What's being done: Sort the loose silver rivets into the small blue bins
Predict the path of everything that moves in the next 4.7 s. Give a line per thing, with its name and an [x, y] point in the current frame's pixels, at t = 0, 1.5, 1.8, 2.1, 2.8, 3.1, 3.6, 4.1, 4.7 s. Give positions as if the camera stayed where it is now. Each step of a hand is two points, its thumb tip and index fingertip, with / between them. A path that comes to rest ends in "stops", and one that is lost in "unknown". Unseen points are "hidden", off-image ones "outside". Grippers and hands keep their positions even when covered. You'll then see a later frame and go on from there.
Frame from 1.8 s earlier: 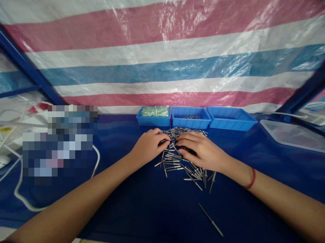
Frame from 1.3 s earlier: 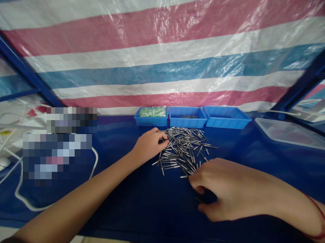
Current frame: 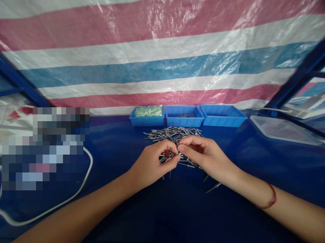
silver rivet: [178, 149] [199, 116] hidden hidden hidden hidden hidden hidden hidden
silver rivet: hidden hidden hidden hidden hidden hidden hidden [165, 130] [182, 134]
left hand: [177, 157]/[176, 157] [172, 148]/[176, 140] [156, 139]/[163, 136] [156, 134]/[161, 133] [164, 134]/[164, 136] [166, 134]/[165, 135] [165, 133]/[165, 136] [163, 132]/[165, 132] [180, 138]/[181, 138]
right hand: [178, 148]/[177, 152] [200, 116]/[199, 117] [200, 118]/[198, 116] [193, 127]/[190, 124] [191, 133]/[186, 130] [190, 135]/[184, 132] [190, 136]/[184, 133] [189, 137]/[184, 134] [184, 137]/[182, 137]

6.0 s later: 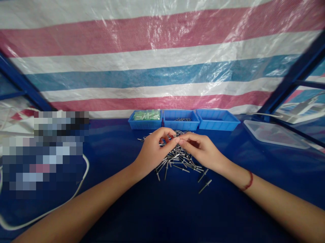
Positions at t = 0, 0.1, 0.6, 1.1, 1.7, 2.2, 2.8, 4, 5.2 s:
silver rivet: [178, 138] [181, 130] [195, 120] hidden hidden hidden hidden hidden hidden
left hand: [177, 139]/[176, 137] [177, 138]/[175, 134] [167, 134]/[169, 133] [163, 138]/[164, 140] [160, 137]/[160, 140] [173, 140]/[174, 141] [175, 137]/[177, 137] [175, 139]/[178, 142] [161, 136]/[165, 137]
right hand: [179, 140]/[175, 142] [184, 133]/[180, 135] [197, 120]/[197, 122] [194, 124]/[192, 124] [187, 133]/[183, 133] [178, 142]/[175, 145] [180, 139]/[178, 143] [181, 142]/[179, 139] [196, 123]/[195, 120]

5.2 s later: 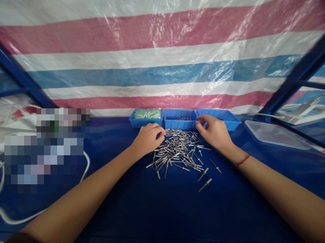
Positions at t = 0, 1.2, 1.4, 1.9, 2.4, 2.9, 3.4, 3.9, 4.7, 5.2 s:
silver rivet: hidden hidden [178, 138] [179, 136] [179, 134] [180, 138] [194, 116] hidden hidden hidden
left hand: [161, 134]/[165, 136] [171, 135]/[169, 137] [176, 140]/[176, 140] [176, 138]/[178, 137] [173, 136]/[175, 134] [176, 139]/[179, 141] [172, 132]/[174, 124] [177, 143]/[182, 140] [173, 140]/[169, 142] [171, 143]/[174, 141]
right hand: [197, 122]/[195, 119] [181, 141]/[177, 137] [181, 141]/[177, 144] [179, 140]/[176, 140] [182, 139]/[182, 135] [181, 142]/[180, 137] [196, 119]/[194, 116] [196, 122]/[193, 115] [192, 128]/[189, 122] [191, 130]/[187, 124]

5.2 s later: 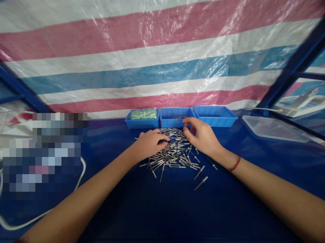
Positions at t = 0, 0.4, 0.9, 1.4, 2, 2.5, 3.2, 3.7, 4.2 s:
left hand: [167, 142]/[170, 141] [166, 138]/[166, 142] [168, 138]/[171, 128] [172, 138]/[173, 137] [170, 137]/[172, 136] [169, 134]/[171, 141] [166, 132]/[169, 130] [159, 134]/[165, 131] [161, 135]/[162, 136]
right hand: [186, 128]/[182, 123] [184, 131]/[179, 127] [175, 141]/[172, 138] [174, 141]/[172, 142] [175, 138]/[175, 136] [176, 139]/[175, 138] [189, 122]/[186, 119] [187, 125]/[182, 122] [185, 127]/[181, 125]

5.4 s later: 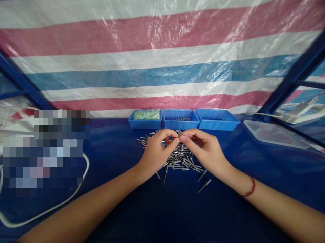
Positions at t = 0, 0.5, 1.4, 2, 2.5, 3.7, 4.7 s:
silver rivet: [180, 136] [179, 137] [193, 117] hidden hidden hidden hidden
left hand: [178, 140]/[178, 139] [177, 141]/[178, 139] [171, 131]/[172, 128] [150, 116]/[151, 113] [155, 139]/[159, 142] [161, 167]/[162, 158] [186, 170]/[188, 154]
right hand: [181, 138]/[180, 139] [181, 139]/[178, 138] [195, 121]/[191, 120] [196, 122]/[195, 121] [192, 129]/[189, 127] [189, 134]/[184, 135] [180, 146]/[178, 139]

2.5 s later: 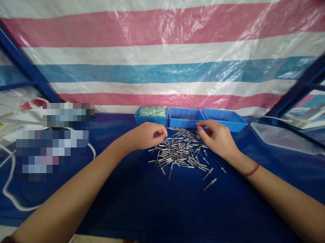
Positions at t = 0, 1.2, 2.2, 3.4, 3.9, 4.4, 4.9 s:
pile of silver rivets: [180, 148] [179, 147] [175, 148] [178, 148] [173, 145] [172, 140] [172, 141]
left hand: [162, 136]/[165, 139] [167, 164]/[167, 155] [191, 167]/[193, 152] [160, 168]/[153, 135] [173, 156]/[170, 134] [176, 152]/[173, 133] [173, 148]/[175, 140]
right hand: [198, 128]/[195, 126] [195, 133]/[191, 133] [186, 144]/[183, 138] [203, 186]/[206, 145] [174, 163]/[176, 131] [176, 148]/[174, 145] [178, 143]/[174, 142]

